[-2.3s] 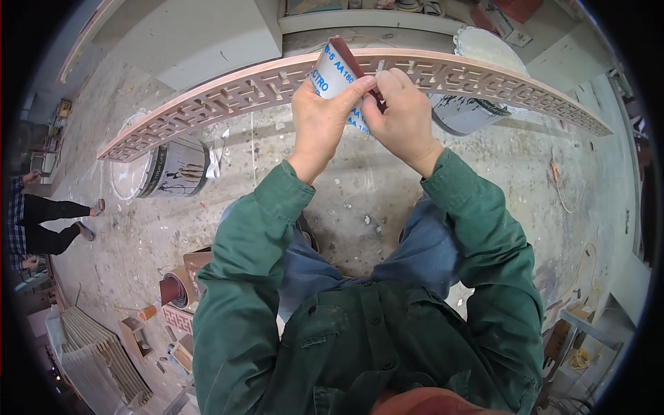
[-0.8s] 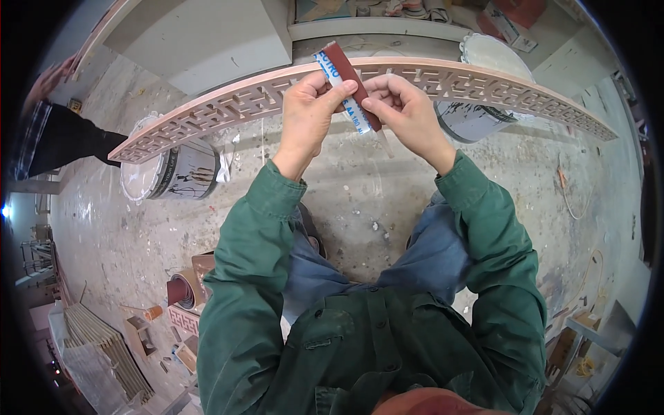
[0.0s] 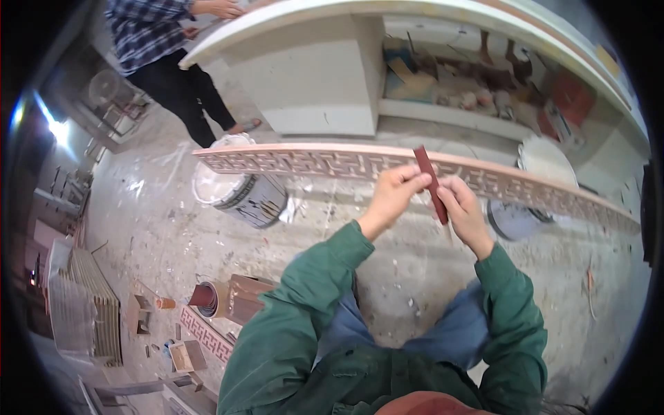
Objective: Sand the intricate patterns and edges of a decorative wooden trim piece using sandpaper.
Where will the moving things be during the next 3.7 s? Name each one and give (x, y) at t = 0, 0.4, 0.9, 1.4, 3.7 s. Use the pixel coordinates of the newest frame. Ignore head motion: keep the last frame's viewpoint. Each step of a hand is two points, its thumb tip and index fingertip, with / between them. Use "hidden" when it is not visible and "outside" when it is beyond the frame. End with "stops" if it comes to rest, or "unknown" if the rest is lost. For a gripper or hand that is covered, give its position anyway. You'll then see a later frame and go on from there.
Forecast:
red sandpaper wrapped around a thin stick: (432, 185) (429, 180) (425, 196) (434, 196) (407, 205)
left hand: (426, 177)/(432, 171) (423, 175)/(430, 168) (408, 167)/(421, 162) (388, 154)/(393, 150) (212, 392)/(202, 393)
right hand: (439, 190)/(434, 187) (434, 194)/(427, 195) (435, 202)/(422, 196) (442, 203)/(433, 186) (417, 222)/(408, 207)

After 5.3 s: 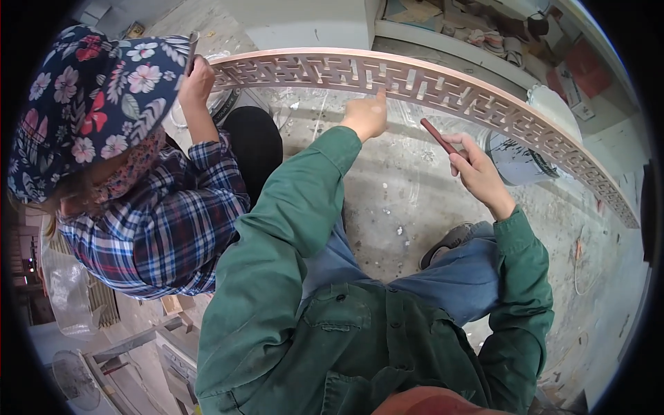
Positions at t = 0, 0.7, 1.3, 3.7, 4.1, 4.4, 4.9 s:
red sandpaper wrapped around a thin stick: (442, 142) (432, 115) (442, 124) (496, 189) (490, 201) (513, 205) (530, 217)
left hand: (387, 127)/(379, 87) (393, 128)/(385, 103) (416, 132)/(427, 98) (399, 282)/(399, 286) (459, 264)/(456, 272) (461, 285)/(458, 294) (473, 297)/(469, 302)
right hand: (453, 159)/(444, 141) (445, 132)/(435, 115) (455, 141)/(446, 126) (497, 206)/(493, 189) (497, 215)/(493, 205) (516, 211)/(509, 202) (540, 230)/(533, 221)

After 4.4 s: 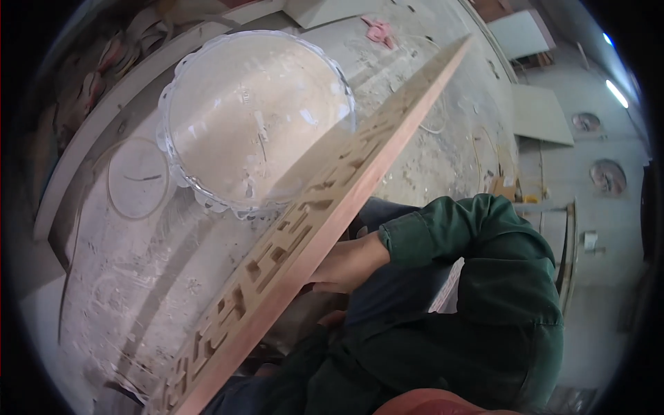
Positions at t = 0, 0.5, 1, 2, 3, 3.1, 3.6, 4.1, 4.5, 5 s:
red sandpaper wrapped around a thin stick: (309, 287) (343, 285) (345, 225) (320, 264) (377, 225) (376, 214) (370, 180) (369, 177) (363, 176) (341, 193)
left hand: (350, 299)/(356, 303) (367, 283)/(369, 285) (389, 313)/(371, 302) unknown
right hand: (319, 291)/(302, 291) (368, 273)/(349, 278) (364, 219)/(347, 218) (348, 261)/(332, 259) (394, 223)/(381, 218) (396, 214)/(383, 208) (386, 193)/(375, 179) (379, 194)/(373, 176) (369, 198)/(360, 173) (351, 207)/(344, 182)

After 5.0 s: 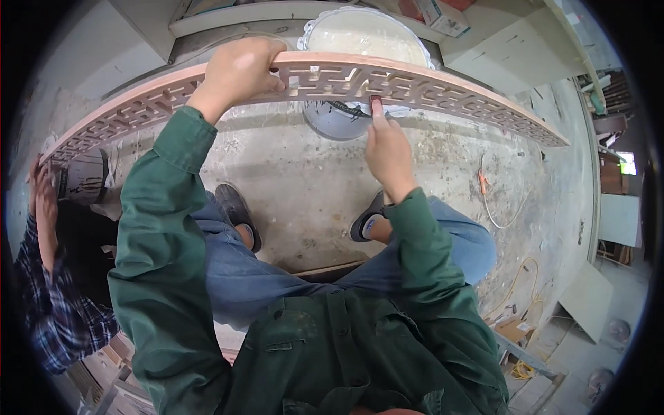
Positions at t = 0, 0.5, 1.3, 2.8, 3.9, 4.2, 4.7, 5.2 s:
red sandpaper wrapped around a thin stick: (377, 109) (381, 122) (465, 113) (455, 109) (461, 108) (456, 108) (462, 112) (460, 105)
left hand: (276, 80)/(275, 63) (272, 84)/(270, 61) (276, 85)/(271, 61) (422, 339)/(420, 323) (413, 401)/(433, 387) (402, 414)/(407, 390) unknown
right hand: (377, 130)/(384, 102) (388, 147)/(390, 120) (466, 134)/(469, 106) (460, 132)/(463, 102) (466, 131)/(466, 102) stops

